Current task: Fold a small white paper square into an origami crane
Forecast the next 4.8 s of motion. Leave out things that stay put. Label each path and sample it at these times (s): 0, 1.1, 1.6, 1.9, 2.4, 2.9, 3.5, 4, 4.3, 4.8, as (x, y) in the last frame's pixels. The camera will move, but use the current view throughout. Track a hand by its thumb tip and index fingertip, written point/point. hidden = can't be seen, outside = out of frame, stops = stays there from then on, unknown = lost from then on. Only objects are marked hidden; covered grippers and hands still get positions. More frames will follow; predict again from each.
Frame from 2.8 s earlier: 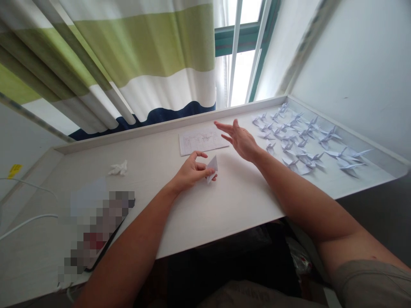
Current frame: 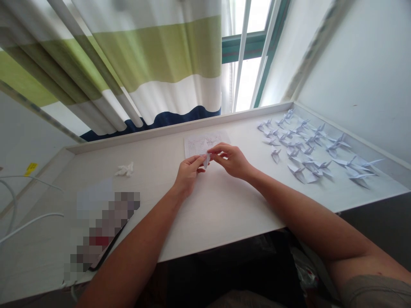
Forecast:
left hand: (209, 154)/(209, 158) (210, 159)/(206, 169) (212, 157)/(213, 163) (211, 155)/(213, 161) (212, 157)/(210, 162) (211, 156)/(210, 164) (210, 156)/(211, 163) (210, 157)/(208, 163) (206, 159)/(205, 165) (213, 160)/(210, 161)
right hand: (209, 155)/(207, 155) (210, 159)/(209, 155) (211, 158)/(210, 158) (212, 158)/(210, 159) (208, 157)/(212, 149) (207, 156)/(209, 157) (205, 159)/(208, 161) (207, 158)/(210, 162) (207, 163)/(207, 154) (209, 160)/(212, 161)

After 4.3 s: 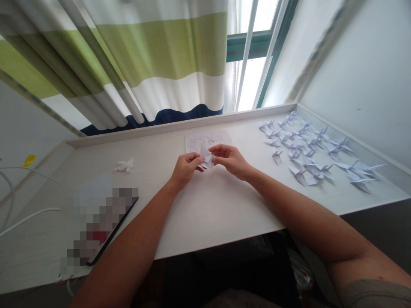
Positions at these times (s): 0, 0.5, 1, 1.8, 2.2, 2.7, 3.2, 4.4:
partly folded white origami paper: (206, 156) (207, 158) (204, 164) (203, 166) (204, 165) (206, 163) (206, 160) (207, 164)
left hand: (207, 157)/(205, 163) (213, 159)/(210, 159) (207, 155)/(203, 164) (209, 154)/(207, 168) (210, 155)/(212, 161) (215, 167)/(216, 165) (214, 162)/(213, 163) (209, 170)/(208, 160)
right hand: (208, 161)/(208, 152) (210, 159)/(213, 160) (212, 166)/(207, 164) (207, 173)/(206, 175) (210, 165)/(210, 170) (208, 160)/(210, 165) (207, 167)/(212, 167) (213, 165)/(211, 162)

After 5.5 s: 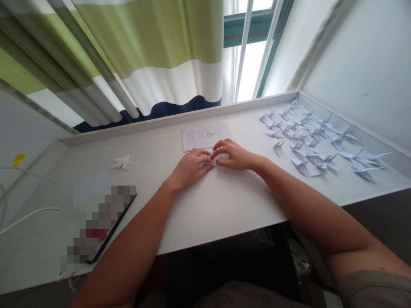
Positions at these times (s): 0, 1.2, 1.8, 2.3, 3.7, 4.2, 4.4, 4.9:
partly folded white origami paper: (213, 160) (213, 158) (214, 161) (213, 162) (210, 163) (212, 162) (213, 162) (208, 149)
left hand: (212, 166)/(213, 165) (212, 163)/(212, 164) (213, 166)/(213, 165) (209, 164)/(213, 164) (208, 163)/(208, 166) (211, 165)/(208, 167) (211, 164)/(208, 166) (207, 151)/(204, 155)
right hand: (217, 162)/(209, 162) (217, 154)/(215, 157) (220, 158)/(213, 161) (215, 157)/(214, 159) (217, 163)/(216, 164) (218, 162)/(218, 164) (223, 152)/(221, 154) (211, 146)/(219, 150)

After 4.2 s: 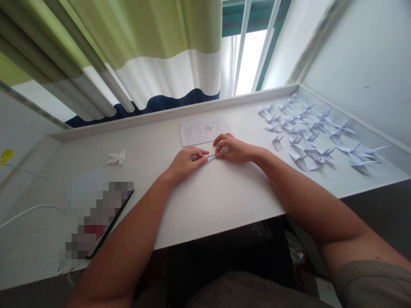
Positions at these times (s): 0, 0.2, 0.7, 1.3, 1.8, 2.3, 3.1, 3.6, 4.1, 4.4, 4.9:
partly folded white origami paper: (210, 157) (211, 157) (206, 144) (208, 142) (208, 144) (203, 147) (205, 150) stops
left hand: (209, 160)/(207, 162) (209, 158)/(206, 161) (205, 145)/(202, 149) (205, 145)/(202, 137) (205, 141)/(206, 145) (207, 142)/(204, 149) (208, 143)/(210, 150) (207, 142)/(211, 148) (212, 145)/(211, 150) (212, 146)/(212, 150) (209, 143)/(209, 148)
right hand: (216, 157)/(216, 159) (221, 147)/(219, 149) (209, 141)/(217, 145) (203, 146)/(204, 148) (204, 148)/(206, 143) (202, 147)/(209, 149) (206, 143)/(210, 149) (205, 144)/(208, 147) (210, 132)/(212, 148) (206, 142)/(208, 147) (207, 141)/(206, 147)

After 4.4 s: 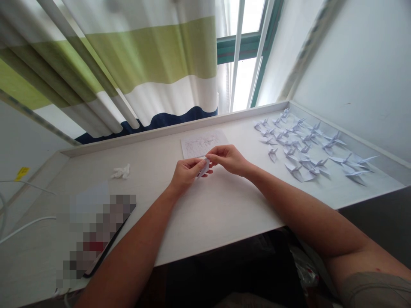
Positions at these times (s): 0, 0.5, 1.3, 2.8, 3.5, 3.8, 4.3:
partly folded white origami paper: (204, 167) (204, 164) (204, 162) (207, 161) (207, 159) stops
right hand: (205, 156)/(208, 160) (206, 155)/(206, 161) (205, 160)/(209, 162) (204, 156)/(212, 165) (206, 150)/(211, 164) (207, 151)/(211, 163) (201, 159)/(210, 168)

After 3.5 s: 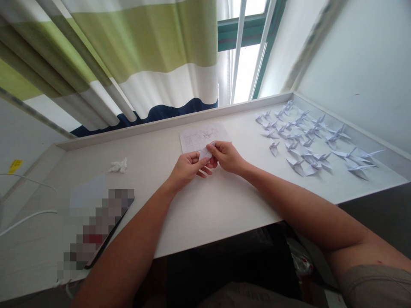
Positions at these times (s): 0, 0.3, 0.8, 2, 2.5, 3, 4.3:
left hand: (215, 158)/(209, 163) (213, 158)/(208, 164) (211, 155)/(207, 163) (214, 161)/(210, 165) (209, 154)/(207, 161) (207, 153)/(202, 158) (208, 155)/(204, 158)
right hand: (205, 143)/(210, 158) (206, 144)/(210, 156) (200, 153)/(209, 162) (203, 148)/(208, 159) (203, 149)/(205, 156) (201, 157)/(207, 161) (204, 151)/(210, 160)

